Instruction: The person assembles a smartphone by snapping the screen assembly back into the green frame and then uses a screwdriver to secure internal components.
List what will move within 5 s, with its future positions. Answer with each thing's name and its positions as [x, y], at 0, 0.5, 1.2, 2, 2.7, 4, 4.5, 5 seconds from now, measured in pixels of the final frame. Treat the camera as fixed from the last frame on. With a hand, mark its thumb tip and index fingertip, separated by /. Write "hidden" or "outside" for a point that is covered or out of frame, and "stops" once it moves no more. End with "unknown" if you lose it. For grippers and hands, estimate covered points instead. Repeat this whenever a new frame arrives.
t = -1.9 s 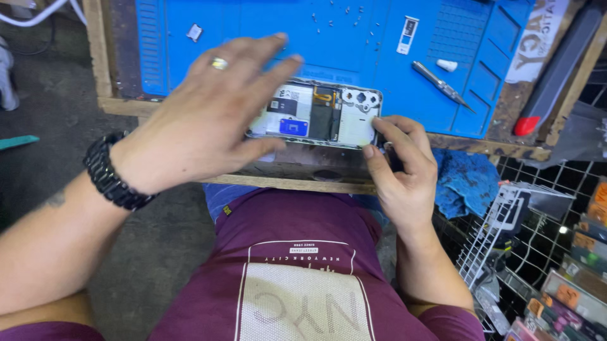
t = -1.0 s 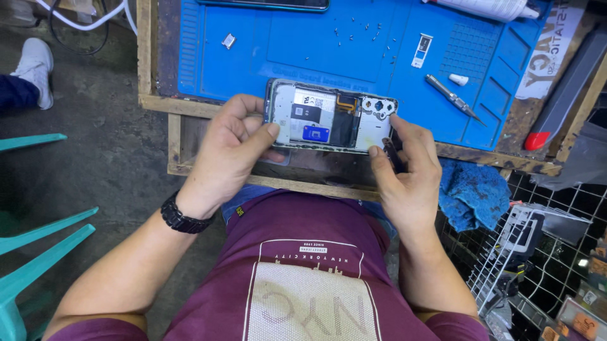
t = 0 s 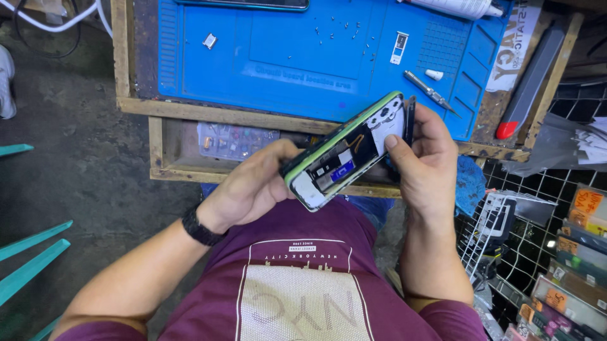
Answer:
smartphone with green frame: [345, 152] [372, 136] [379, 80] [375, 41] [317, 24] [365, 67] [364, 69] [371, 75]
dark metal tweezers: [410, 121] [439, 105] [403, 139] [423, 129] hidden hidden hidden hidden
left hand: [270, 159]/[302, 161] [348, 153]/[366, 96] [368, 133]/[361, 52] [376, 101]/[346, 16] [346, 95]/[286, 17] [365, 92]/[357, 73] [373, 116]/[359, 78] [365, 143]/[375, 75]
right hand: [389, 137]/[403, 103] [402, 102]/[423, 69] [376, 156]/[406, 76] [394, 160]/[425, 78] [378, 109]/[397, 67] [352, 87]/[379, 39] [356, 95]/[379, 42] [378, 86]/[409, 13]

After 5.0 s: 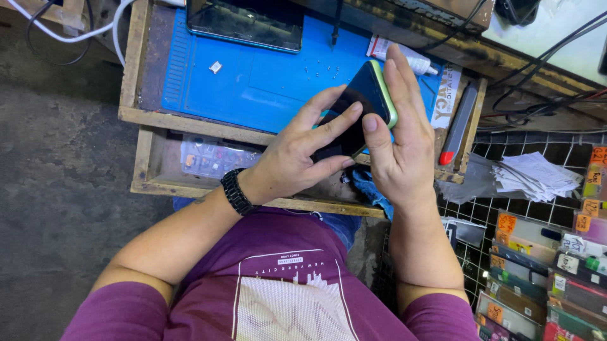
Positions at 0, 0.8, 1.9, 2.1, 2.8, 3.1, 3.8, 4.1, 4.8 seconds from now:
smartphone with green frame: [358, 109] [342, 137] [318, 143] [318, 143] [314, 144] [312, 143] [298, 145] [314, 145] [372, 97]
left hand: [349, 164]/[361, 109] [326, 123]/[327, 133] [291, 156]/[293, 141] [292, 155]/[292, 144] [305, 156]/[302, 146] [295, 157]/[293, 140] [287, 158]/[286, 143] [307, 160]/[303, 138] [374, 76]/[378, 49]
right hand: [366, 115]/[386, 68] [389, 122]/[384, 112] [348, 155]/[348, 140] [349, 156]/[349, 142] [329, 154]/[327, 142] [335, 152]/[333, 140] [310, 150]/[309, 139] [322, 149]/[324, 138] [400, 76]/[401, 58]

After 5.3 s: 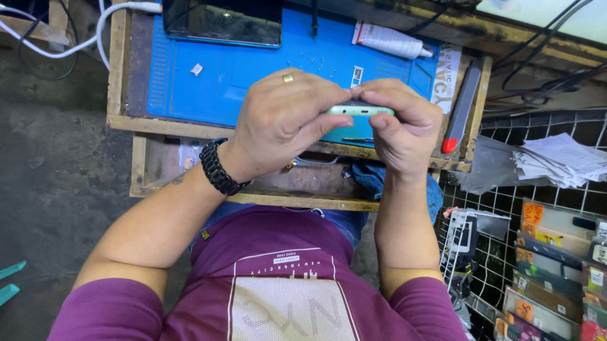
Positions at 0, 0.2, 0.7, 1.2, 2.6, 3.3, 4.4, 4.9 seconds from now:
smartphone with green frame: [360, 110] [356, 124] [329, 132] [327, 133] [335, 138] [247, 142] [244, 130] [307, 104]
left hand: [348, 124]/[346, 97] [342, 136]/[339, 114] [323, 162]/[324, 143] [327, 172]/[326, 150] [318, 139]/[314, 129] [249, 170]/[240, 145] [200, 152]/[188, 115] [286, 114]/[286, 93]
right hand: [376, 119]/[368, 96] [365, 134]/[361, 113] [345, 165]/[343, 142] [345, 171]/[343, 152] [348, 150]/[343, 128] [256, 160]/[253, 140] [275, 139]/[276, 124] [313, 121]/[310, 106]

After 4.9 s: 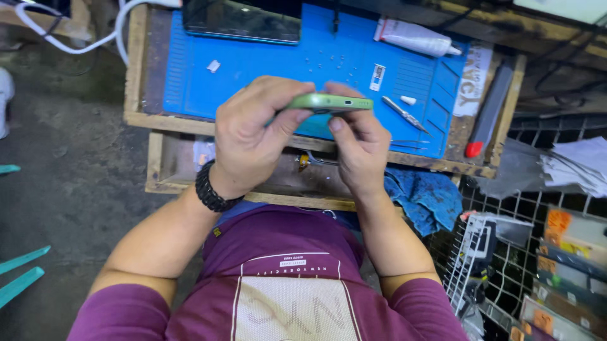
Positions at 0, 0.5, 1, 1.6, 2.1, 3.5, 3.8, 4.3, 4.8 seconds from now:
smartphone with green frame: [327, 102] [313, 120] [307, 118] [340, 126] [332, 127] [313, 113] [331, 110] [358, 147] [361, 101]
left hand: [306, 112]/[307, 91] [346, 150]/[350, 129] [352, 145]/[352, 130] [336, 132]/[335, 128] [320, 134]/[321, 124] [283, 130]/[280, 102] [300, 116]/[303, 97] [344, 169]/[340, 146] [325, 108]/[333, 94]
right hand: [332, 120]/[330, 104] [359, 149]/[362, 128] [363, 148]/[364, 132] [354, 139]/[354, 120] [357, 140]/[356, 126] [347, 126]/[348, 116] [372, 114]/[370, 97] [376, 152]/[365, 129] [432, 84]/[423, 67]

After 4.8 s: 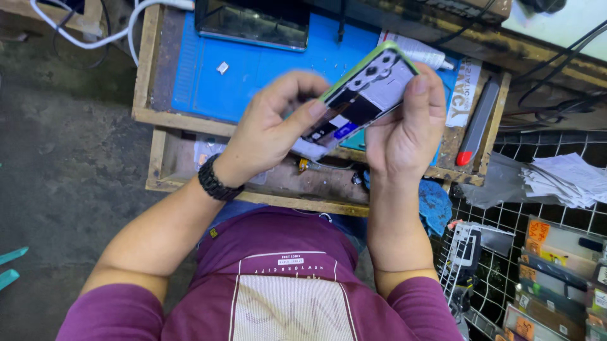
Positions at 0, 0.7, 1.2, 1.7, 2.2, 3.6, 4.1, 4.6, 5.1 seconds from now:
smartphone with green frame: [356, 99] [348, 105] [339, 113] [344, 114] [344, 113] [336, 90] [332, 87] [308, 76] [303, 84]
left hand: [322, 106]/[329, 93] [322, 150]/[311, 133] [335, 164]/[316, 131] [343, 166]/[315, 124] [341, 166]/[314, 119] [333, 141]/[301, 104] [283, 80]/[307, 71] [264, 54]/[318, 65] [260, 55]/[314, 65]
right hand: [422, 84]/[414, 69] [360, 111]/[380, 63] [351, 129]/[372, 62] [360, 131]/[376, 62] [358, 131]/[375, 62] [346, 126]/[363, 85] [348, 114]/[351, 74] [336, 93]/[338, 60] [325, 134]/[333, 128]

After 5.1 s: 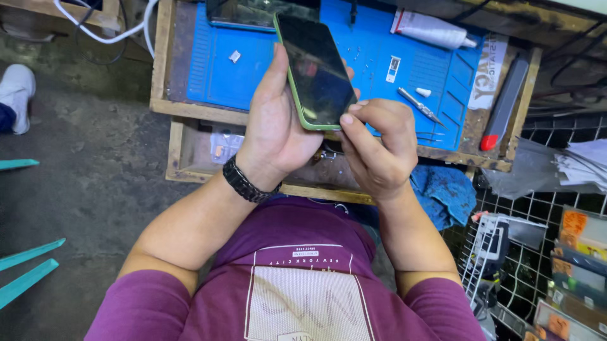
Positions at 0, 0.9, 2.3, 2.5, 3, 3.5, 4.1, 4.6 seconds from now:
smartphone with green frame: [316, 72] [197, 91] [234, 40] [256, 41] [259, 48] [304, 54] [344, 119] [341, 120]
left hand: [274, 44]/[328, 53] [162, 105]/[204, 61] [181, 38]/[249, 16] [206, 34]/[271, 13] [202, 38]/[275, 19] [281, 91]/[304, 59] [350, 166]/[348, 94] [351, 166]/[337, 90]
right hand: [337, 123]/[345, 116] [283, 146]/[279, 139] [327, 121]/[325, 103] [307, 134]/[305, 110] [309, 133]/[306, 108] [335, 114]/[347, 73] [386, 162]/[380, 78] [382, 161]/[378, 80]

